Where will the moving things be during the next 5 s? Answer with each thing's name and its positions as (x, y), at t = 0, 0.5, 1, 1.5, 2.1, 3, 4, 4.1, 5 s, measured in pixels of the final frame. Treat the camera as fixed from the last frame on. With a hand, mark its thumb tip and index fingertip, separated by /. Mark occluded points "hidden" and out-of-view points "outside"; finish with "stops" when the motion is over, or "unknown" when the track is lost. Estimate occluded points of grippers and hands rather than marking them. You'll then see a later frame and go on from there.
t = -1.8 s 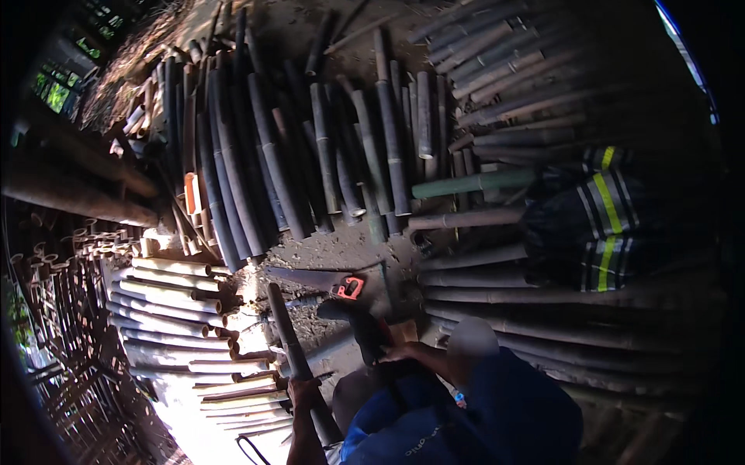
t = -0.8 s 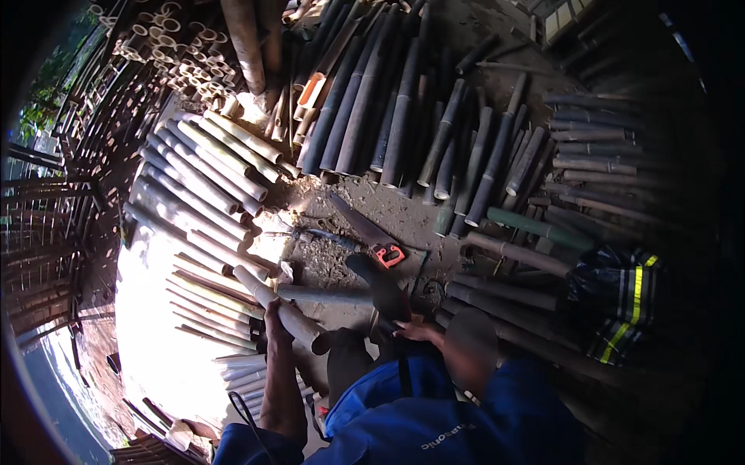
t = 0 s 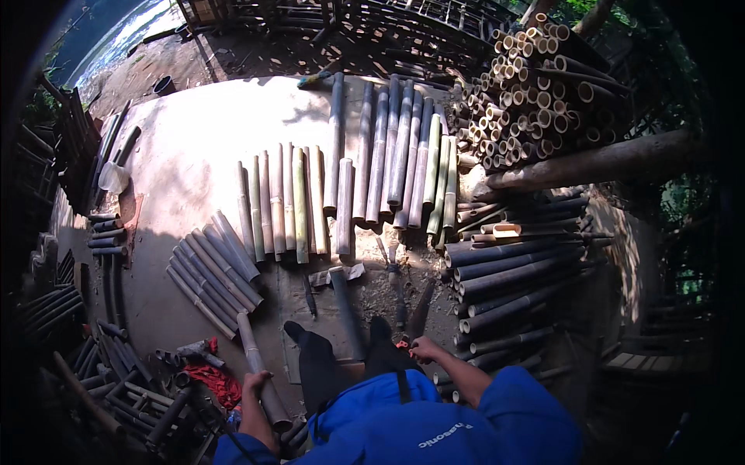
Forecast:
grey-brown bamboo tube with a middle node: (258, 372) (275, 405) (252, 383) (285, 395) (236, 365) (211, 324) (172, 273) (164, 259) (118, 170)
left hand: (275, 375)/(268, 379) (282, 398)/(287, 407) (255, 373)/(258, 382) (282, 385)/(287, 392) (263, 371)/(251, 381) (219, 321)/(211, 331) (172, 263)/(165, 273) (166, 248)/(158, 260) (120, 163)/(117, 173)
right hand: (414, 352)/(411, 353) (356, 308)/(360, 303) (322, 288)/(324, 285) (273, 266)/(279, 265) (209, 336)/(223, 335) (206, 310)/(205, 320) (147, 248)/(152, 258) (145, 231)/(150, 242) (117, 142)/(118, 150)

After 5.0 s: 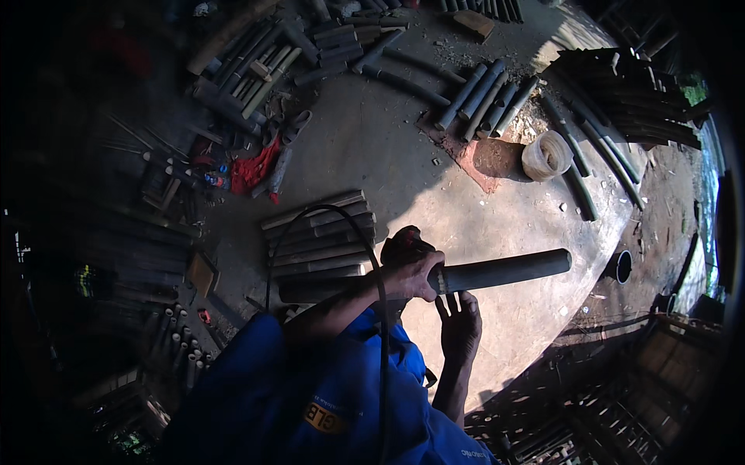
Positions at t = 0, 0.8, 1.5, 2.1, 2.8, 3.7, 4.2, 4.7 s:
grey-brown bamboo tube with a middle node: (431, 279) (540, 242) (557, 311) (554, 392) (539, 422) (490, 455) outside (461, 459)
left hand: (428, 296)/(432, 271) (539, 258)/(539, 241) (551, 324)/(562, 310) (549, 394)/(554, 391) (538, 419)/(539, 420) (475, 453)/(476, 454) outside (463, 459)/(460, 460)
right hand: (478, 307)/(467, 297) (564, 272)/(557, 276) (565, 342)/(563, 337) (537, 410)/(533, 410) (455, 402)/(453, 396) (426, 411)/(427, 406) (446, 442)/(446, 435) (462, 439)/(462, 431)

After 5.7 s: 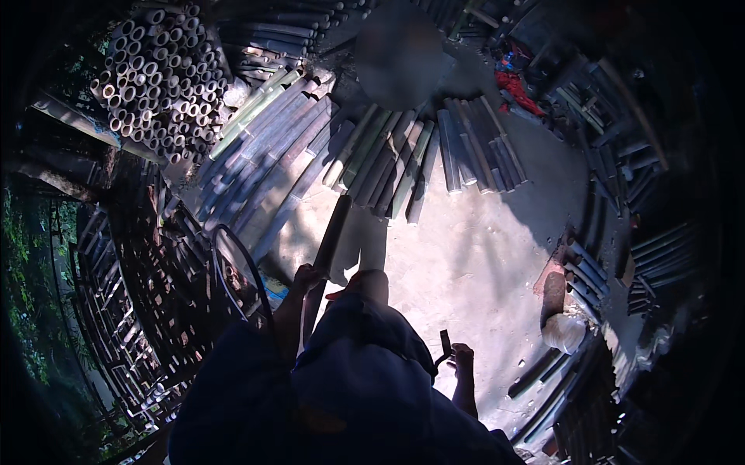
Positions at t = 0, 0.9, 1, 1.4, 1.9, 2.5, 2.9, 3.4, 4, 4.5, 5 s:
grey-brown bamboo tube with a middle node: (319, 273) (463, 180) (464, 167) (504, 163) (578, 125) (575, 81) (532, 58) (499, 59) (431, 44) (410, 40) (396, 30)
left hand: (331, 280)/(320, 269) (465, 187)/(464, 189) (472, 178)/(470, 174) (502, 176)/(499, 166) (549, 143)/(548, 128) (565, 103)/(556, 92) (544, 66)/(531, 59) (499, 52)/(487, 55) (442, 39)/(435, 49) (423, 34)/(413, 47) (402, 22)/(402, 29)
right hand: (454, 345)/(451, 344) (515, 288)/(516, 284) (513, 286)/(514, 284) (581, 188)/(578, 186) (606, 120)/(607, 110) (595, 73)/(592, 66) (563, 59)/(558, 61) (531, 53)/(532, 56) (452, 2)/(450, 4) (425, 5)/(426, 9) (339, 17)/(338, 19)

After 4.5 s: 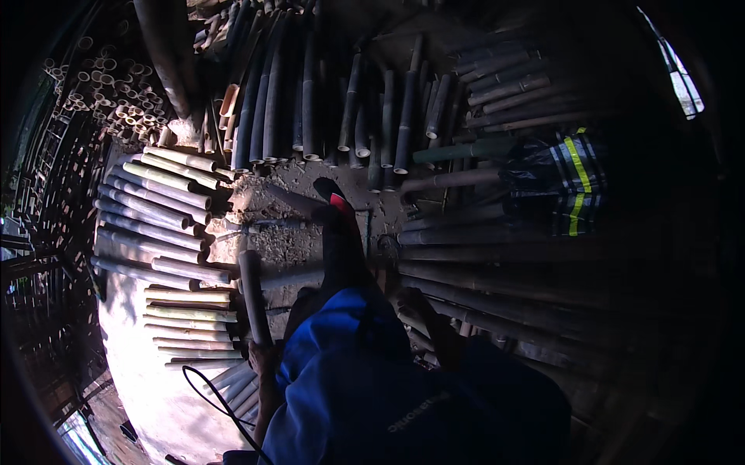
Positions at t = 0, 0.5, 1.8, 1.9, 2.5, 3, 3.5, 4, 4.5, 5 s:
grey-brown bamboo tube with a middle node: (261, 331) (284, 294) (336, 292) (336, 291) (331, 295) (331, 293) (332, 296) (333, 298) (331, 293) (330, 293)
dark blue-grey bamboo pole: (246, 99) (246, 99) (246, 99) (246, 99) (255, 111) (236, 125) (221, 146) stops
dark grey bamboo pole: (261, 95) (261, 95) (243, 116) (242, 118) (256, 108) (240, 123) (238, 149) stops
light grey bamboo pole: (274, 93) (274, 93) (274, 93) (274, 93) (283, 89) (276, 101) (262, 108) (288, 103) (257, 110) (236, 119)
brown-grey bamboo pole: hidden (295, 97) (295, 97) (295, 97) (295, 97) (295, 97) (295, 97) (295, 97) (295, 97) (295, 113)
left hand: (278, 345)/(249, 340) (301, 296)/(284, 305) (347, 297)/(332, 303) (347, 296)/(331, 302) (343, 299)/(328, 307) stops
right hand: (395, 288)/(392, 289) (310, 175)/(308, 174) (255, 174)/(246, 179) (255, 174)/(246, 180) (282, 145)/(279, 146) (260, 150)/(257, 151) (276, 161)/(269, 165) (314, 138)/(306, 142) (267, 146)/(261, 148) (316, 152)/(301, 144)

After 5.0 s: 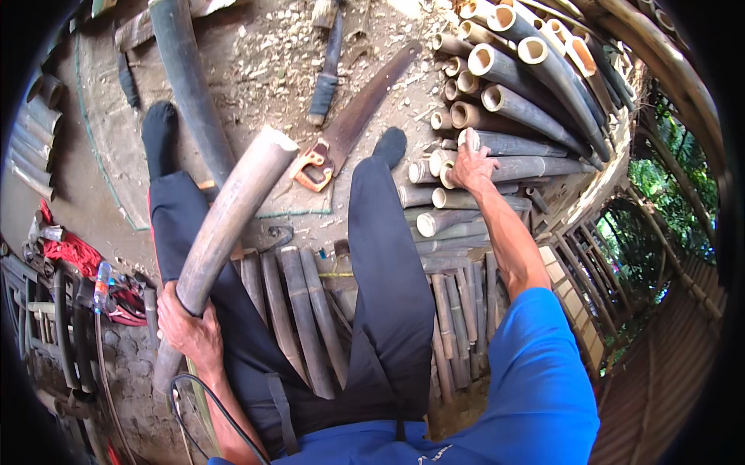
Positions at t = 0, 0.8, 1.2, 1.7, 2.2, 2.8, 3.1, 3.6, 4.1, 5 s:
grey-brown bamboo tube with a middle node: (204, 273) (199, 274) (201, 259) (159, 264) (62, 287) hidden hidden (33, 130) hidden (30, 138)
knife with a black wrapped handle: (126, 76) (126, 76) (126, 76) (126, 76) (126, 76) (126, 76) (126, 76) (126, 76) (126, 76) (120, 59)
tan wooden club: hidden hidden hidden hidden (523, 173) (336, 20) (318, 24) (316, 8) outside outside
grey bamboo pole with a pale closed end: (514, 144) (518, 168) (516, 161) (516, 161) (516, 161) (516, 161) (516, 161) hidden hidden hidden
brown-grey bamboo pole: (518, 169) (523, 191) (522, 184) (522, 184) (522, 184) (522, 184) (522, 184) hidden hidden hidden
left hand: (199, 301)/(172, 283) (199, 301)/(167, 284) (207, 299)/(175, 281) (185, 289)/(149, 285) (85, 315)/(64, 309) unknown
right hand: (447, 172)/(463, 144) (465, 216)/(479, 189) (509, 143)/(511, 146) (506, 148)/(507, 150) (548, 196)/(547, 199) (353, 90)/(355, 56) (308, 105)/(310, 62) (332, 128)/(348, 104) (341, 167)/(356, 149) (218, 34)/(242, 25)

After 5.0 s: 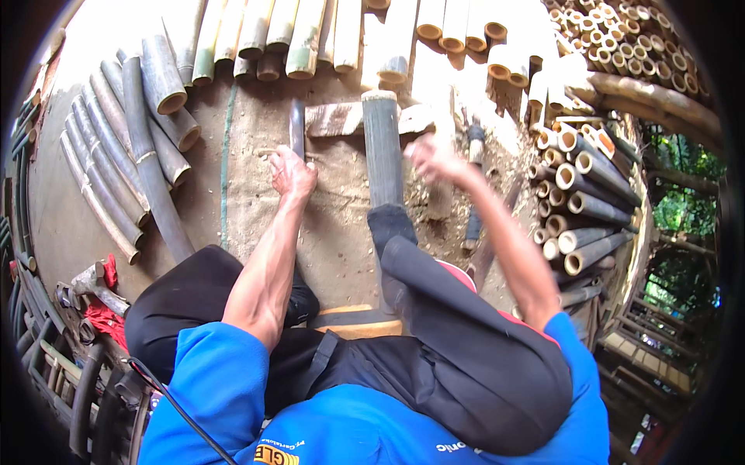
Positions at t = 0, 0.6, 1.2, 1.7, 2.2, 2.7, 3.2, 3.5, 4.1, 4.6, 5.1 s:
knife with a black wrapped handle: (297, 139) (305, 118) (264, 95) (249, 78) (271, 13) (339, 69) (338, 70) (348, 79) (358, 89) (308, 133) (121, 270)
tan wooden club: (442, 157) (442, 157) (442, 157) (442, 157) (442, 157) (441, 154) (481, 122) (484, 126) (501, 112) (454, 157) hidden
left hand: (313, 164)/(288, 152) (322, 129)/(317, 114) (275, 87)/(272, 88) (259, 74)/(258, 77) (282, 15)/(279, 20) (344, 93)/(341, 78) (317, 86)/(306, 83) (330, 91)/(315, 92) (354, 101)/(321, 101) (291, 153)/(276, 183) (129, 317)/(197, 330)
right hand: (420, 150)/(424, 150) (367, 172)/(396, 152) (433, 148)/(437, 136) (333, 50)/(318, 68) (339, 5)/(324, 22) (433, 163)/(461, 150) (494, 171)/(502, 147) (517, 165)/(518, 130) (501, 152)/(496, 136) (467, 200)/(483, 178) (386, 452)/outside

